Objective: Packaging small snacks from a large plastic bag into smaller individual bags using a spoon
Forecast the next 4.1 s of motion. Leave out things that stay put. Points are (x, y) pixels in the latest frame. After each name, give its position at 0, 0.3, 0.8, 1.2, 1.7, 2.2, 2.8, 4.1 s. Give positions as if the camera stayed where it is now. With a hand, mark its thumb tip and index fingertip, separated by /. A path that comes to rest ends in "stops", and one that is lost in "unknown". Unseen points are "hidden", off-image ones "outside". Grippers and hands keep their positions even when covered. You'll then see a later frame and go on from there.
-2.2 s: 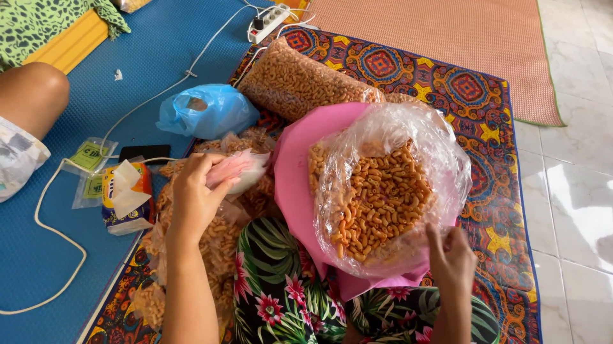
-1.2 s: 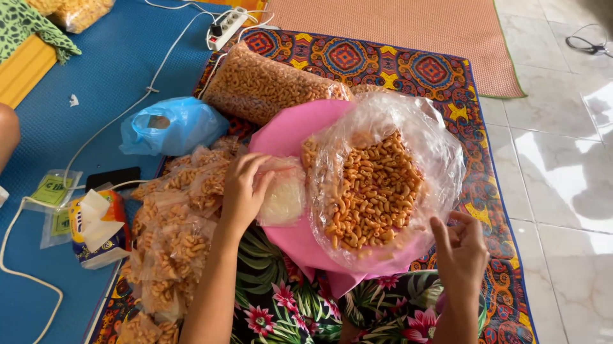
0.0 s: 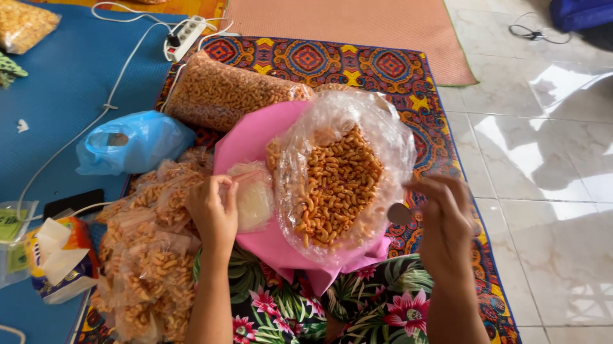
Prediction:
small clear zip bag: hidden hidden (242, 180) (297, 191) (297, 192) (309, 213) (344, 251) (338, 241)
metal spoon: (414, 211) (415, 210) (373, 190) (347, 178) (372, 194) (407, 202) (398, 228) hidden
left hand: (240, 183)/(231, 187) (233, 183)/(233, 178) (241, 181)/(254, 176) (289, 195)/(301, 192) (290, 199)/(300, 184) (301, 211)/(306, 210) (335, 246)/(329, 238) (360, 281)/(335, 210)
right hand: (433, 199)/(405, 184) (476, 193)/(452, 170) (366, 152)/(351, 144) (370, 186)/(358, 187) (371, 221)/(367, 217) (468, 244)/(446, 224) (373, 238)/(371, 238) (351, 252)/(349, 257)

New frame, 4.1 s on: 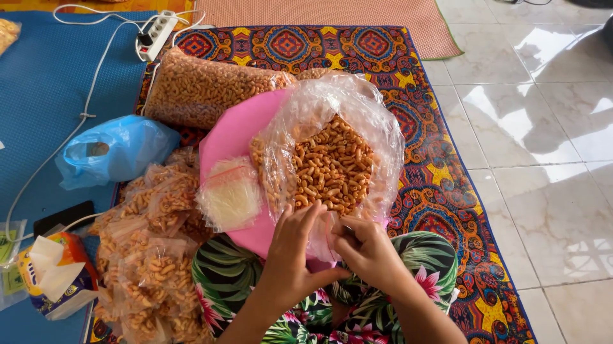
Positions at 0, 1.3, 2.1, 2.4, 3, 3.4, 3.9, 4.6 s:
small clear zip bag: (324, 236) (218, 206) (281, 207) (296, 209) (292, 211) (290, 215) (271, 204) (283, 205)
metal spoon: hidden (377, 200) (356, 189) (364, 189) (324, 200) (313, 209) (355, 213) (351, 194)
left hand: (349, 274)/(317, 205) (226, 229)/(232, 216) (272, 205)/(282, 201) (287, 201)/(299, 194) (298, 207)/(297, 198) (287, 208)/(292, 207) (263, 206)/(267, 206) (279, 202)/(283, 204)
right hand: (338, 245)/(337, 250) (405, 182)/(385, 175) (396, 186)/(380, 183) (419, 173)/(406, 168) (349, 196)/(332, 194) (339, 212)/(323, 212) (388, 207)/(374, 210) (400, 191)/(385, 189)

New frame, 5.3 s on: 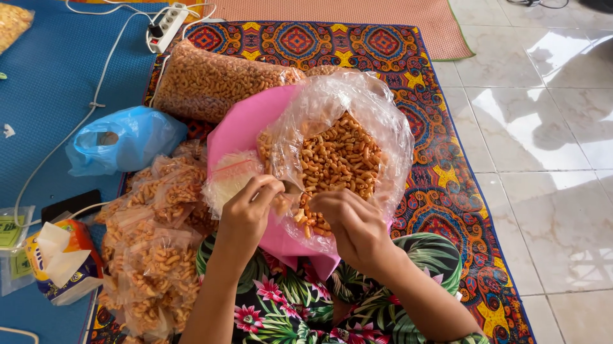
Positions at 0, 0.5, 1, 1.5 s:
small clear zip bag: (284, 202) (267, 194) (290, 203) (294, 204)
metal spoon: (305, 191) (359, 222) (346, 198) (339, 192)
left hand: (272, 193)/(282, 192) (250, 192)/(259, 180) (283, 198)/(291, 199) (283, 202)/(294, 188)
right hand: (331, 211)/(310, 207) (396, 214)/(389, 213) (388, 206)/(372, 206) (380, 188)/(371, 181)

